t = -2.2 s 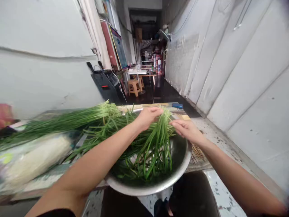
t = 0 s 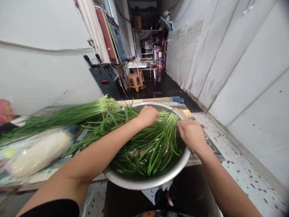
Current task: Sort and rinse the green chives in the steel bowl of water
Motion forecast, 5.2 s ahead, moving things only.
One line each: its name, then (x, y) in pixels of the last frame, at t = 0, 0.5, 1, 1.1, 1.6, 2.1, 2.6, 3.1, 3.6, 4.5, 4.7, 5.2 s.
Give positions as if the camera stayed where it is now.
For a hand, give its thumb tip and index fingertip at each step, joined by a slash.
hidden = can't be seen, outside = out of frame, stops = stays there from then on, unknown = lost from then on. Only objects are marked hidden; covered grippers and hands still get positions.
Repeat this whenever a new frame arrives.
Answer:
single chive stalk: hidden (153, 120) (154, 115) (154, 115) (156, 115) (155, 114) (156, 114) (156, 115) (156, 115) hidden hidden hidden
left hand: (157, 119)/(157, 118) (156, 121)/(156, 122) (158, 113)/(159, 112) (158, 113)/(159, 112) (159, 113)/(160, 113) (158, 113)/(161, 112) (158, 113)/(160, 112) (158, 113)/(161, 112) (159, 114)/(162, 112) (161, 119)/(161, 119) (161, 114)/(162, 115) (159, 110)/(162, 107)

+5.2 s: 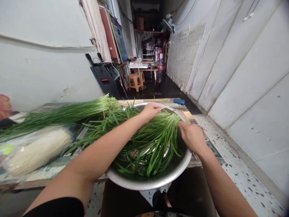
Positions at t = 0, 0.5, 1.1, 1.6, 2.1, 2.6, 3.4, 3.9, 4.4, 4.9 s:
bunch of green chives on a bamboo skewer: (168, 134) (168, 134) (168, 134) (168, 134) (167, 134) (168, 132) (183, 116) (175, 123) (167, 133) (165, 133)
single chive stalk: (158, 112) (159, 112) (159, 112) (159, 112) (162, 116) hidden hidden hidden hidden hidden
left hand: (161, 111)/(164, 108) (163, 112)/(164, 110) (163, 112)/(164, 109) (164, 112)/(163, 110) (168, 116)/(167, 114) (165, 119)/(164, 120) (142, 127)/(143, 119) (181, 138)/(182, 134) (165, 120)/(158, 123) (163, 116)/(162, 116)
right hand: (180, 125)/(181, 131) (181, 125)/(181, 130) (181, 125)/(182, 131) (181, 125)/(181, 131) (181, 125)/(181, 131) (183, 123)/(181, 127) (210, 114)/(203, 114) (196, 119)/(190, 123) (184, 125)/(184, 131) (183, 125)/(181, 128)

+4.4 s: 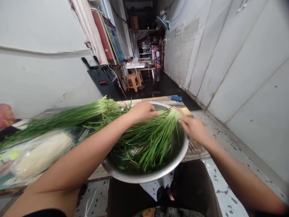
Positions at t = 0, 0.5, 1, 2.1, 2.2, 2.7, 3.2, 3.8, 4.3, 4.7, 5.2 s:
left hand: (161, 118)/(155, 121) (161, 114)/(160, 114) (161, 110)/(158, 113) (158, 112)/(157, 109) (157, 112)/(157, 108) (155, 110)/(157, 106) stops
right hand: (180, 122)/(181, 127) (179, 121)/(178, 124) (177, 121)/(174, 122) (174, 120)/(174, 123) (174, 120)/(174, 124) stops

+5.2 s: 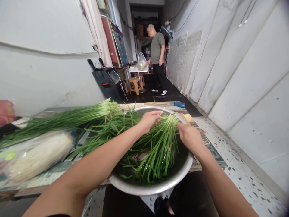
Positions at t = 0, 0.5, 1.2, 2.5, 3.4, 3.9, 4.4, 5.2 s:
left hand: (160, 116)/(163, 112) (161, 112)/(163, 110) (162, 114)/(163, 111) (161, 114)/(163, 112) (161, 114)/(161, 112) (160, 115)/(161, 112) (159, 116)/(162, 113) (163, 121)/(166, 123)
right hand: (180, 127)/(180, 131) (180, 126)/(179, 131) (180, 127)/(179, 132) (180, 127)/(179, 131) (180, 128)/(179, 132) (179, 128)/(179, 132) (180, 130)/(180, 133) (186, 125)/(184, 128)

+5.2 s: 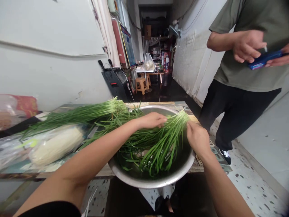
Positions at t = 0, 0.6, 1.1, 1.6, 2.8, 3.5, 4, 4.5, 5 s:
single chive stalk: hidden (154, 165) (151, 117) (162, 113) (163, 111) (163, 111) (163, 111) (165, 114) hidden
left hand: (166, 120)/(168, 122) (152, 163)/(160, 159) (155, 117)/(159, 114) (166, 112)/(167, 107) (167, 111)/(166, 108) (167, 110)/(166, 108) (166, 110)/(166, 108) (169, 114)/(169, 111) (164, 116)/(167, 115)
right hand: (189, 125)/(186, 128) (190, 125)/(187, 128) (187, 126)/(183, 128) (184, 128)/(180, 130) (184, 129)/(181, 132) (183, 129)/(180, 130) (183, 129)/(179, 128) (184, 129)/(180, 130) (189, 131)/(187, 135)

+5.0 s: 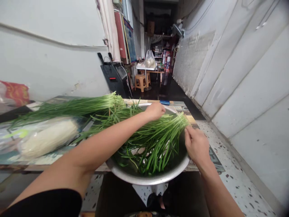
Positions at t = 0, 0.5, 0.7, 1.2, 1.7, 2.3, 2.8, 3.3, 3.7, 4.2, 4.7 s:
left hand: (163, 114)/(166, 114) (163, 114)/(163, 115) (165, 109)/(166, 110) (165, 109)/(166, 109) (168, 109)/(170, 109) (168, 110)/(170, 110) (168, 110)/(170, 110) (168, 109)/(170, 109) (169, 111)/(172, 110) (161, 115)/(163, 115) (165, 112)/(164, 113)
right hand: (187, 130)/(185, 134) (185, 124)/(184, 129) stops

